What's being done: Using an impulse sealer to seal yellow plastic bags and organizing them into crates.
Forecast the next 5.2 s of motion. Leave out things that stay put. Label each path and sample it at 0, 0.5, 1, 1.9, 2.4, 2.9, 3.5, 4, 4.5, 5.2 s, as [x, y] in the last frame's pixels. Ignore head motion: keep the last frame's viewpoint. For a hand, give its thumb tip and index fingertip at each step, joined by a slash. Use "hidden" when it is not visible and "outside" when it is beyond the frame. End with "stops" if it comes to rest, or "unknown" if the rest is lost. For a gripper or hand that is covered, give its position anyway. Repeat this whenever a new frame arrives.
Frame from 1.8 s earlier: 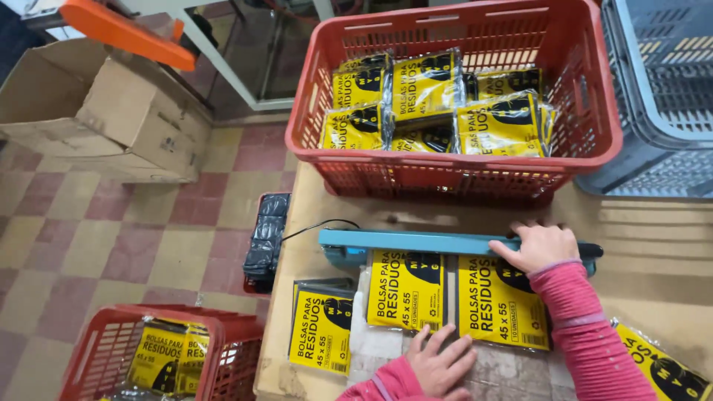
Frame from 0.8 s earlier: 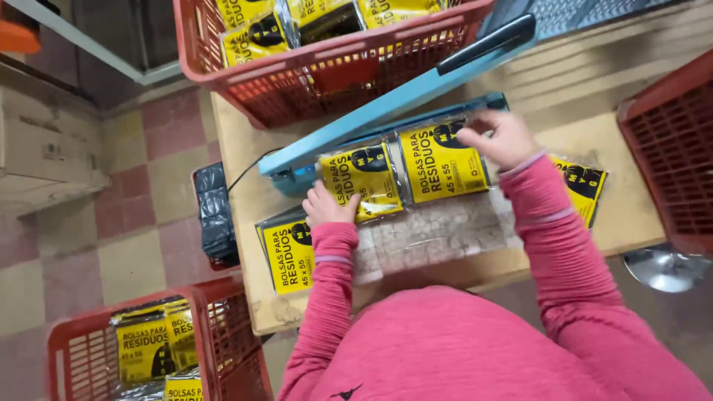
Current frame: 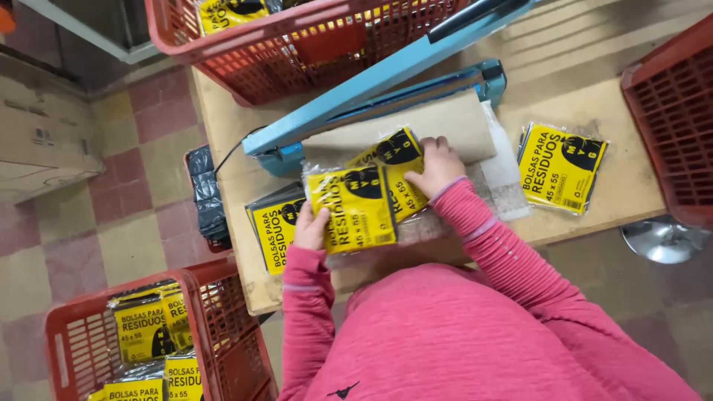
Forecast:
yellow bag packet: [352, 208] [365, 196] [584, 140] [562, 151] stops
yellow bag packet: [394, 173] [392, 187] [570, 134] hidden hidden hidden hidden hidden hidden hidden
yellow bag packet: hidden hidden hidden [284, 201] [348, 203] [348, 197] [358, 182] [353, 166] [350, 166] [345, 162]
yellow bag packet: [281, 232] [281, 232] [283, 215] [289, 195] [358, 211] [450, 159] [446, 149] [437, 133] [433, 134] [429, 118]
left hand: [328, 207]/[325, 192] [343, 210]/[335, 196] [316, 200]/[301, 193] [277, 217]/[267, 213] [301, 217]/[298, 208] [314, 199]/[305, 200] [316, 157]/[302, 152] [391, 185]/[364, 152] [380, 172]/[356, 138] [390, 158]/[366, 125]
right hand: [410, 174]/[425, 143] [396, 209]/[417, 171] [605, 143]/[599, 124] [349, 195]/[334, 170] [405, 168]/[404, 168] [497, 109]/[500, 115] [468, 87]/[468, 90] [421, 160]/[423, 122] [406, 170]/[406, 134] [408, 64]/[415, 38]

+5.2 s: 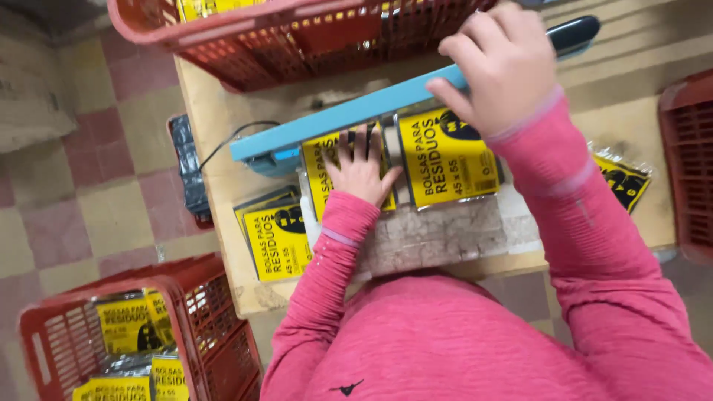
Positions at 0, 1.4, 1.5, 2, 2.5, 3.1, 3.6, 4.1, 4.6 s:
blue impulse sealer arm: [412, 92] [401, 99] [398, 97] [406, 95] stops
yellow bag packet: [348, 170] [356, 165] [356, 165] [355, 169] [340, 205] [398, 193] [600, 170] [609, 192] [609, 192]
yellow bag packet: [449, 156] [449, 156] [449, 156] [453, 153] [404, 182] [412, 195] [590, 168] hidden hidden
yellow bag packet: hidden hidden hidden hidden hidden hidden hidden [284, 225] [360, 278]
yellow bag packet: [277, 239] [277, 239] [277, 239] [277, 239] [277, 239] [277, 239] [284, 222] [287, 233] [370, 284]
left hand: [399, 170]/[374, 130] [343, 179]/[305, 163] [344, 179]/[306, 163] [333, 179]/[319, 172] [316, 214]/[306, 204] [342, 239]/[322, 214] [275, 213]/[239, 213] [268, 229]/[256, 227] [296, 281]/[301, 270]
right hand: [438, 86]/[453, 55] [434, 86]/[457, 65] [438, 83]/[458, 62] [473, 138]/[509, 110] [414, 184]/[443, 156] [441, 205]/[460, 176] [623, 190]/[628, 194] [398, 225]/[396, 195] [425, 248]/[422, 242]

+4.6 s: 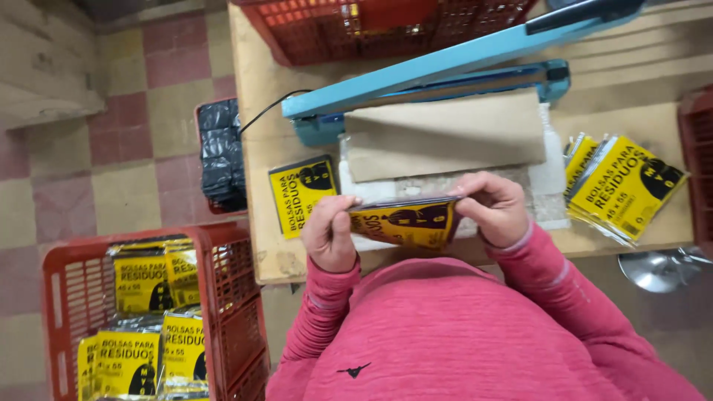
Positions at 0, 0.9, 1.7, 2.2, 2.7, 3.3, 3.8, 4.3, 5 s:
blue impulse sealer arm: [457, 56] [457, 56] [457, 56] [457, 56] [457, 56] [418, 89] [416, 84] [422, 83] [418, 57]
yellow bag packet: [399, 216] [380, 177] [377, 151] [379, 143] [378, 143] [376, 144] [379, 139] [379, 139] [381, 150]
yellow bag packet: [407, 224] [470, 158] [478, 128] [481, 126] [475, 126] [475, 126] [475, 126] [475, 126] [469, 132]
left hand: [340, 210]/[346, 201] [345, 135]/[344, 134] [406, 167]/[385, 136] [413, 159]/[396, 122] [417, 156]/[397, 121] [420, 156]/[398, 120] [419, 193]/[403, 156] [374, 150]/[338, 130] [361, 157]/[348, 148]
right hand: [458, 202]/[456, 194] [505, 130]/[503, 127] [451, 158]/[462, 113] [443, 153]/[452, 109] [467, 93]/[482, 60] [472, 70]/[489, 61] [467, 72]/[485, 63] [474, 64]/[490, 53] [489, 131]/[529, 110]

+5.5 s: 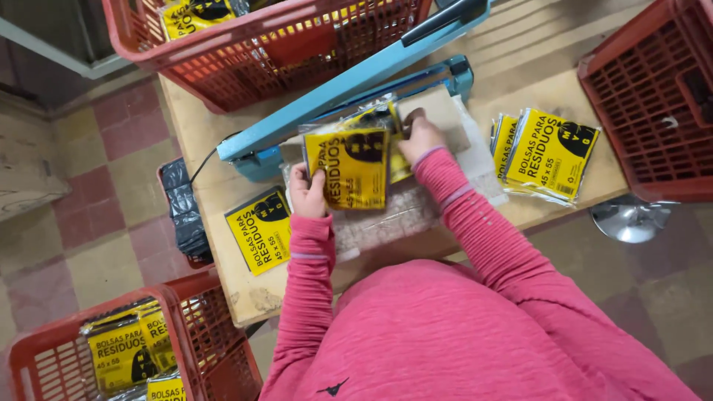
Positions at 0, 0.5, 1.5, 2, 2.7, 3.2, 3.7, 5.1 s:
yellow bag packet: [346, 169] [426, 163] [541, 132] hidden hidden hidden hidden hidden
yellow bag packet: [381, 140] [433, 159] hidden hidden hidden hidden hidden hidden
stack of yellow bag packets: [546, 154] [546, 154] [539, 135] [569, 113] outside outside hidden hidden
stack of yellow bag packets: [165, 390] [165, 390] [165, 390] [165, 390] [165, 390] [165, 390] [165, 390] [241, 358]
left hand: [321, 171]/[315, 168] [397, 160]/[391, 151] [540, 112]/[518, 111] [539, 117]/[550, 77] outside [224, 271]/[192, 273] [250, 276]/[238, 270] [231, 382]/[235, 387]
right hand: [400, 142]/[410, 125] [458, 176]/[465, 146] [557, 136]/[554, 130] [613, 115]/[604, 99] outside outside [304, 83]/[285, 84] [245, 340]/[249, 325]

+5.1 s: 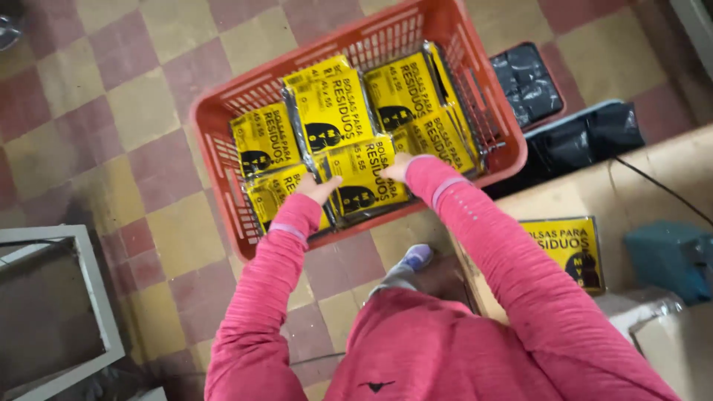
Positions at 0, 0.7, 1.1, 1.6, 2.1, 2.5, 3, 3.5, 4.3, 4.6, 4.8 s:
stack of yellow bag packets: [362, 176] [350, 167] [348, 163] [449, 186] [653, 257] [611, 246] [644, 241] [635, 233] stops
yellow bag packet: hidden hidden hidden hidden hidden hidden [597, 214] [575, 187] [540, 172] [574, 201] [620, 285]
yellow bag packet: hidden hidden hidden hidden hidden hidden hidden hidden [589, 200] [653, 227] outside
left hand: [340, 176]/[332, 172] [345, 162]/[338, 158] [325, 143]/[327, 147] [284, 210]/[341, 144] [556, 248]/[561, 245] [404, 172]/[402, 152] [622, 163]/[611, 134] [618, 126]/[619, 119] [517, 144]/[521, 141] [532, 186]/[541, 187] [574, 265]/[581, 272]
right hand: [379, 174]/[390, 164] [360, 167]/[364, 165] [357, 161]/[353, 155] [456, 165]/[427, 128] [602, 211]/[585, 196] [583, 189]/[577, 177] [681, 233]/[707, 220] [665, 209]/[672, 198] [664, 197]/[659, 197] [666, 225]/[669, 225] outside

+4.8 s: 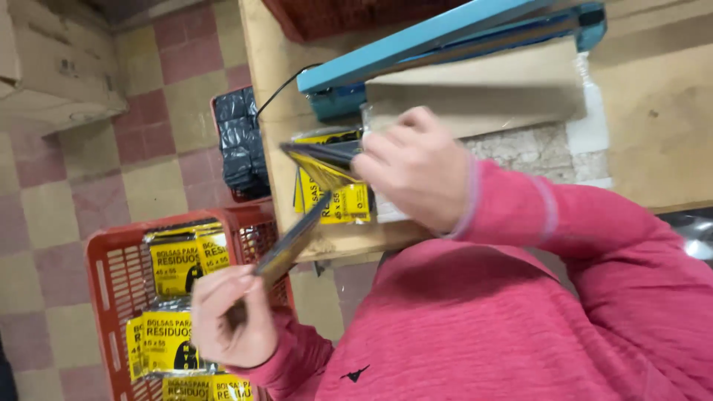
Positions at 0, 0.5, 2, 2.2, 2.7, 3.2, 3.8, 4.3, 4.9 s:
blue impulse sealer arm: [429, 37] [429, 37] [429, 37] [429, 37] [429, 37] [429, 37] [429, 37] [443, 53] [441, 70]
yellow bag packet: [292, 239] [414, 196] [404, 139] [414, 130] [405, 119] [405, 121] [401, 117] stops
yellow bag packet: [326, 162] [506, 181] [499, 111] [505, 107] [508, 97] [503, 97] stops
left hand: [258, 268]/[248, 273] [373, 161]/[368, 158] [354, 100]/[352, 99] [398, 125]/[369, 105] [451, 136]/[423, 93] [444, 130]/[420, 83] [446, 128]/[426, 83] [495, 156]/[496, 111] [445, 184]/[443, 172]
right hand: [374, 171]/[373, 164] [524, 121]/[526, 105] [545, 42]/[553, 44] [518, 71]/[538, 42] [472, 129]/[476, 79] [468, 132]/[468, 81] [488, 93]/[495, 58] [494, 23]/[521, 4] [492, 47]/[512, 28]

